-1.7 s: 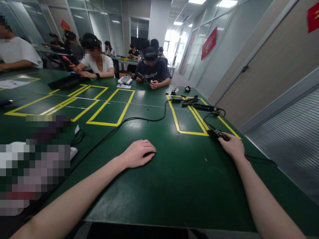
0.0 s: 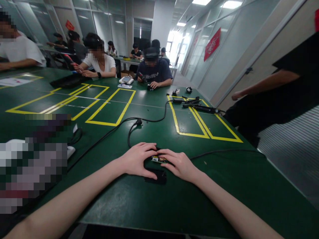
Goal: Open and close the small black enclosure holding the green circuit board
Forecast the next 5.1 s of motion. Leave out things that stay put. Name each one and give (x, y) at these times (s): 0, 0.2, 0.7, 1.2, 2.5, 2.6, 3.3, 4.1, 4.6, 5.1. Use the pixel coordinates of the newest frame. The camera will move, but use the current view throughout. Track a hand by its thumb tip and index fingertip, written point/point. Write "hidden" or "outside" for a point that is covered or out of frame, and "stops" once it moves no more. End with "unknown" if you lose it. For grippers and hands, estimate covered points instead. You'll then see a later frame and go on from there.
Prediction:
black enclosure base: (157, 177) (157, 177) (156, 168) (155, 166) (155, 166) (155, 166) (156, 161) stops
black enclosure lid: (158, 150) (158, 146) (157, 145) (156, 144) (156, 144) (156, 144) (156, 144) (156, 144) (156, 144) (158, 147)
left hand: (157, 181)/(161, 155) (157, 174)/(160, 151) (156, 162)/(158, 150) (151, 154)/(152, 150) (148, 151)/(136, 156) (148, 151)/(136, 156) (147, 155)/(147, 155) (152, 159)/(146, 160) (149, 147)/(151, 142) (149, 148)/(149, 151)
right hand: (161, 163)/(156, 159) (162, 166)/(156, 155) (165, 158)/(158, 153) (163, 161)/(157, 152) (166, 159)/(166, 161) (166, 159)/(166, 160) (166, 157)/(163, 156) (165, 159)/(163, 162) (168, 149)/(165, 146) (167, 151)/(166, 150)

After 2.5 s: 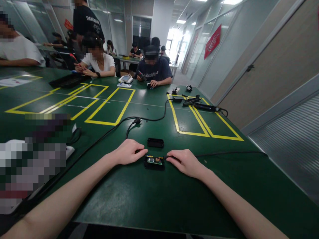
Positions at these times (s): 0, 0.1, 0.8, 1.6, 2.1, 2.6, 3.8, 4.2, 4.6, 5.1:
black enclosure base: (155, 166) (155, 166) (156, 160) stops
black enclosure lid: (156, 143) (156, 143) (156, 143) (156, 143) (155, 143) (158, 146) (157, 155) stops
left hand: (147, 150)/(135, 156) (147, 150)/(136, 155) (147, 155)/(146, 154) (152, 158)/(146, 159) (149, 146)/(150, 141) (149, 147)/(149, 150) (152, 160)/(153, 153) (150, 163)/(154, 153) (150, 163)/(152, 156) (150, 161)/(156, 153)
right hand: (166, 158)/(166, 160) (166, 158)/(166, 159) (166, 157)/(162, 156) (165, 158)/(163, 161) (167, 148)/(165, 145) (166, 150)/(166, 149) (165, 163)/(163, 157) (164, 163)/(161, 157) (164, 165)/(162, 158) (162, 164)/(159, 154)

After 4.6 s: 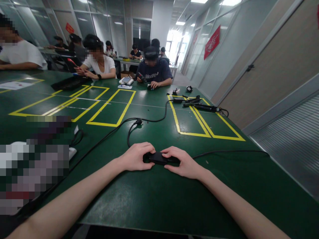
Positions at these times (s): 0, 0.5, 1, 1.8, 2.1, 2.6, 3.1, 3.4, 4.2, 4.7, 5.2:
black enclosure base: (158, 161) (158, 161) (160, 161) (160, 160) (160, 159) (160, 160) (161, 160) (162, 161) (169, 154) (222, 120) (218, 130)
black enclosure lid: (158, 156) (158, 156) (160, 157) (160, 155) (160, 155) (160, 156) (161, 157) (162, 157) (169, 151) (223, 118) (218, 127)
left hand: (151, 163)/(153, 157) (152, 162)/(157, 154) (156, 162)/(157, 156) (158, 162)/(160, 153) (158, 161)/(161, 152) (158, 162)/(163, 152) (159, 162)/(163, 153) (158, 161)/(163, 154) (157, 155)/(166, 149) (157, 156)/(164, 153) (156, 158)/(160, 156)
right hand: (165, 166)/(163, 159) (163, 164)/(160, 155) (163, 162)/(159, 155) (164, 162)/(158, 152) (164, 162)/(158, 152) (164, 160)/(160, 153) (164, 161)/(161, 155) (164, 161)/(162, 155) (170, 158)/(170, 150) (221, 124)/(226, 128) (218, 129)/(223, 129)

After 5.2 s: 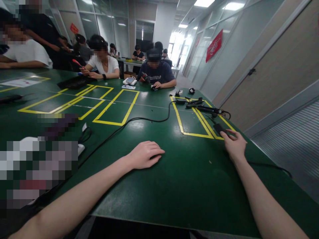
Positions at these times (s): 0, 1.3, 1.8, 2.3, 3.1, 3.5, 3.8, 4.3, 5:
green circuit board with power cables: hidden (221, 137) (227, 135) (214, 136) (165, 162) (165, 158) (165, 158) (165, 154) (166, 150)
black enclosure base: (220, 131) (218, 139) (218, 138) (209, 137) (167, 171) (166, 170) (165, 167) (166, 163) (166, 163)
black enclosure lid: (220, 128) hidden hidden hidden (166, 152) (165, 143) (165, 147) (166, 144) (165, 143)
left hand: (161, 156)/(165, 155) (160, 157)/(163, 156) (160, 157)/(163, 156) (160, 157)/(162, 157) (162, 168)/(164, 159) (161, 167)/(164, 147) (160, 161)/(161, 153) (159, 154)/(162, 151) (156, 147)/(155, 148)
right hand: (221, 130)/(225, 130) (226, 135)/(226, 137) (221, 134)/(226, 135) (207, 137)/(211, 136) (170, 167)/(164, 155) (169, 160)/(165, 154) (169, 164)/(165, 154) (169, 159)/(165, 150) (177, 150)/(177, 154)

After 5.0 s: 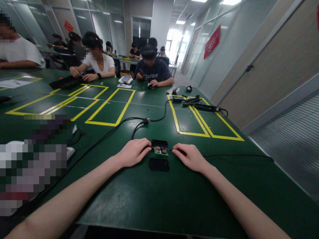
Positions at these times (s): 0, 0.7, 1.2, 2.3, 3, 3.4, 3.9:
green circuit board with power cables: (161, 151) (160, 161) (160, 162) (160, 158) stops
left hand: (150, 148)/(150, 149) (151, 160)/(152, 161) (154, 168)/(150, 163) (151, 156)/(151, 159) (152, 156)/(155, 157) (153, 155)/(153, 158) (153, 153)/(155, 146)
right hand: (172, 150)/(173, 154) (170, 158)/(170, 163) (168, 160)/(167, 163) (168, 156)/(168, 160) (167, 154)/(168, 160) (167, 155)/(167, 158) (168, 154)/(161, 151)

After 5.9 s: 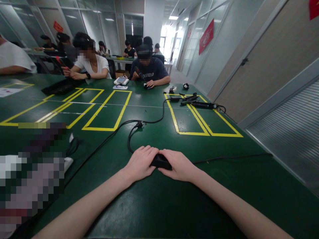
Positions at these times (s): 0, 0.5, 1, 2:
left hand: (153, 163)/(156, 157) (153, 163)/(157, 158) (157, 164)/(160, 154) (157, 162)/(162, 151)

